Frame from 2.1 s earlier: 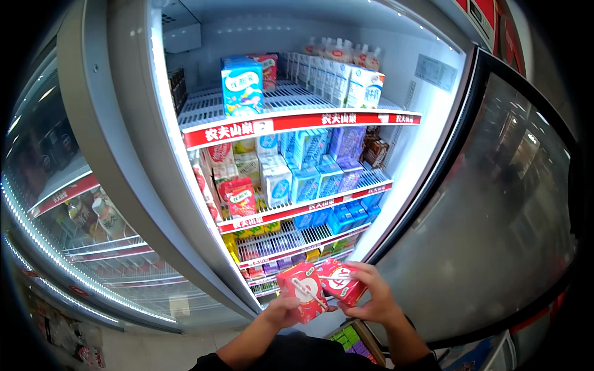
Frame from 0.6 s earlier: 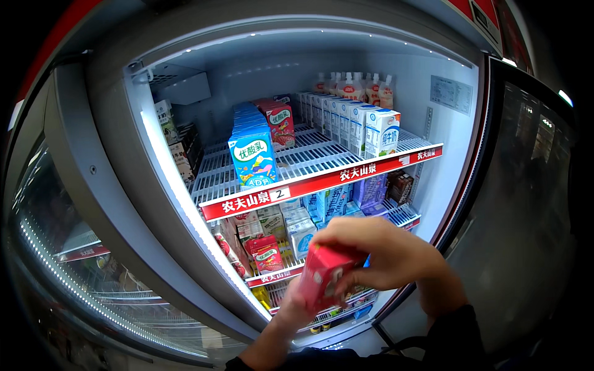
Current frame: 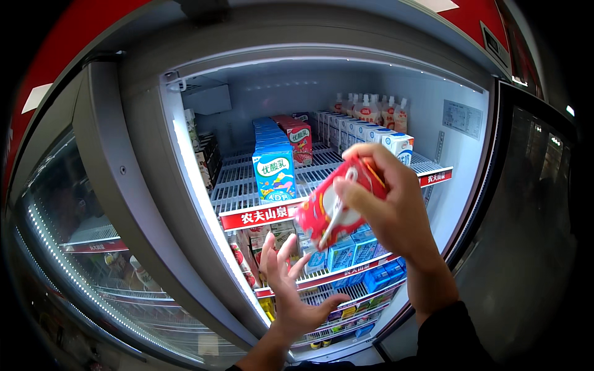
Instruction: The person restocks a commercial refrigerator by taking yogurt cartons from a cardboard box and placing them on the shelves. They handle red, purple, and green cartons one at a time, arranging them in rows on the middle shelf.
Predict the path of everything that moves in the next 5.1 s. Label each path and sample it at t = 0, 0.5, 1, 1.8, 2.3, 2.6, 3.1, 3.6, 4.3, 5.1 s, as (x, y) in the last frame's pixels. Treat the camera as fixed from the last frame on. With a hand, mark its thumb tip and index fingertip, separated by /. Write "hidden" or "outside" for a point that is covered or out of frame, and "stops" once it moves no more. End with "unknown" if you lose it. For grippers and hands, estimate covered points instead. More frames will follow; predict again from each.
red yogurt carton: (340, 201) (328, 240) (313, 149) (305, 148) stops
red yogurt carton: hidden hidden hidden hidden hidden hidden outside outside outside (364, 370)
left hand: (347, 296)/(272, 248) (275, 259)/(342, 244) (334, 283)/(351, 270) (343, 319)/(353, 313) outside outside outside outside outside outside
right hand: (341, 187)/(350, 166) (327, 258)/(320, 209) (312, 146)/(319, 126) (342, 156)/(361, 129) outside outside outside outside outside outside

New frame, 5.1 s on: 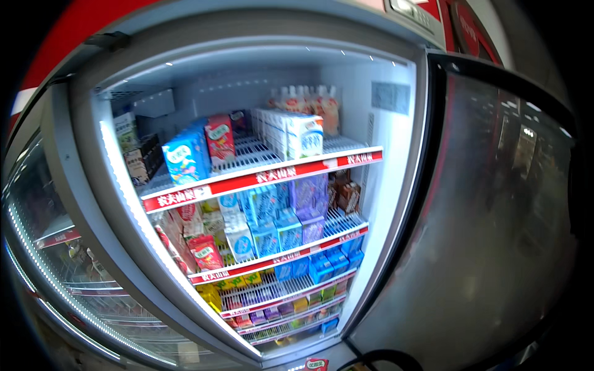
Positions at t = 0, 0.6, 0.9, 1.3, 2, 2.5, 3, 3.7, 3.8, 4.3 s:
red yogurt carton: (316, 365) (250, 327) (236, 325) (197, 286) (214, 153) (219, 148) stops
red yogurt carton: (357, 370) (301, 235) (234, 144) (202, 147) hidden hidden hidden hidden hidden hidden
left hand: (316, 370)/outside (256, 331)/(277, 321) (240, 320)/(260, 315) (201, 293)/(228, 270) (239, 286)/(251, 274) (254, 302)/(263, 294) (291, 317)/(299, 312) outside outside outside
right hand: outside (303, 249)/(324, 219) (240, 141)/(243, 122) (201, 283)/(202, 248) (218, 149)/(229, 126) (218, 164)/(231, 151) (226, 155)/(242, 156) outside outside outside

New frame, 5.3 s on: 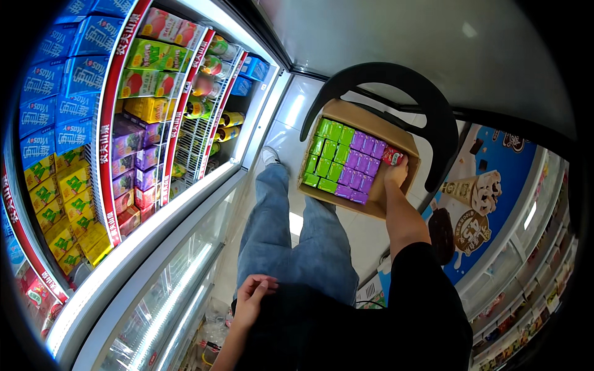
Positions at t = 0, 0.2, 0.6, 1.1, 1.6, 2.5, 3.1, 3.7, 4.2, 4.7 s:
red yogurt carton: (393, 157) (391, 155) (359, 181) hidden hidden hidden hidden hidden hidden hidden
red yogurt carton: (35, 291) (35, 291) (35, 291) (35, 291) (35, 291) (35, 291) (38, 270) hidden hidden hidden
left hand: (265, 282)/(270, 279) (268, 281)/(273, 278) (274, 268)/(255, 240) unknown
right hand: (392, 158)/(406, 154) (394, 156)/(402, 156) (378, 184)/(378, 177) unknown

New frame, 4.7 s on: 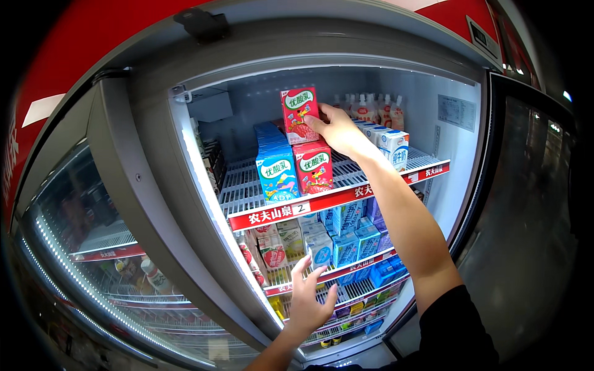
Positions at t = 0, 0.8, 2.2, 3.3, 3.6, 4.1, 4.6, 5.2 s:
left hand: (334, 287)/(325, 269) (336, 313)/(330, 299) outside outside outside outside outside outside
right hand: (305, 118)/(310, 114) (302, 125)/(307, 116) (380, 356)/(380, 356) outside outside outside outside outside

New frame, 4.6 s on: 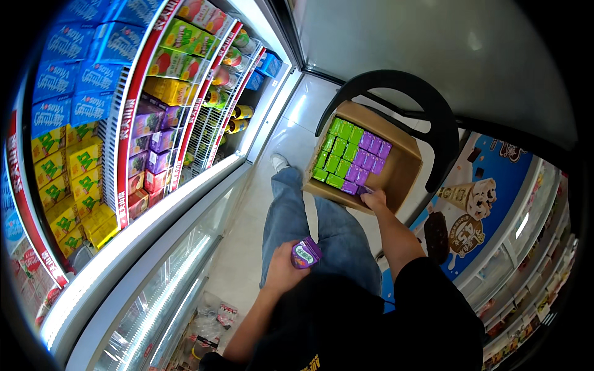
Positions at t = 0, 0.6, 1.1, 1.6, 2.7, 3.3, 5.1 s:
purple yogurt carton: (305, 253) (244, 268) (154, 282) (138, 306) (76, 260) (48, 275) hidden
purple yogurt carton: (365, 191) (290, 239) (167, 272) hidden hidden hidden hidden
left hand: (308, 266)/(299, 244) (237, 288)/(257, 234) (140, 288)/(156, 262) (128, 310)/(137, 291) (75, 278)/(63, 212) (58, 303)/(39, 240) unknown
right hand: (363, 197)/(370, 190) (299, 263)/(277, 231) (170, 312)/(146, 273) unknown

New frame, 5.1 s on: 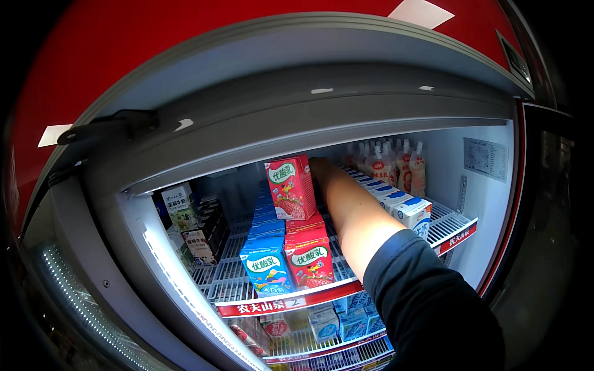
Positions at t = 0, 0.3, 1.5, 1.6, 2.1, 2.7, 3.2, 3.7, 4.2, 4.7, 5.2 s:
purple yogurt carton: hidden hidden outside outside outside outside outside outside outside outside (313, 368)
purple yogurt carton: hidden hidden (373, 368) (377, 365) (389, 364) (397, 360) (381, 353) (362, 332) (395, 247) (323, 183) (317, 173)
purple yogurt carton: hidden hidden (331, 167) (333, 164) (423, 174) (440, 197) stops
white and blue milk carton: (414, 218) (414, 218) (414, 218) (414, 218) (414, 218) (414, 218) (424, 237) (418, 214) stops
left hand: (327, 370)/(331, 351) (324, 370)/(329, 349) outside outside outside outside/(396, 362) outside/(375, 361) outside/(366, 356) outside/(373, 342) (349, 366)/(345, 349) (334, 361)/(330, 344)
right hand: (311, 171)/(311, 166) (310, 173)/(310, 167) (324, 149)/(331, 138) (327, 148)/(335, 138) (442, 159)/(438, 148) (439, 181)/(445, 173) (420, 250)/(440, 211) (427, 271)/(437, 233) (409, 255)/(407, 227) (317, 164)/(318, 158) (312, 160)/(315, 158)

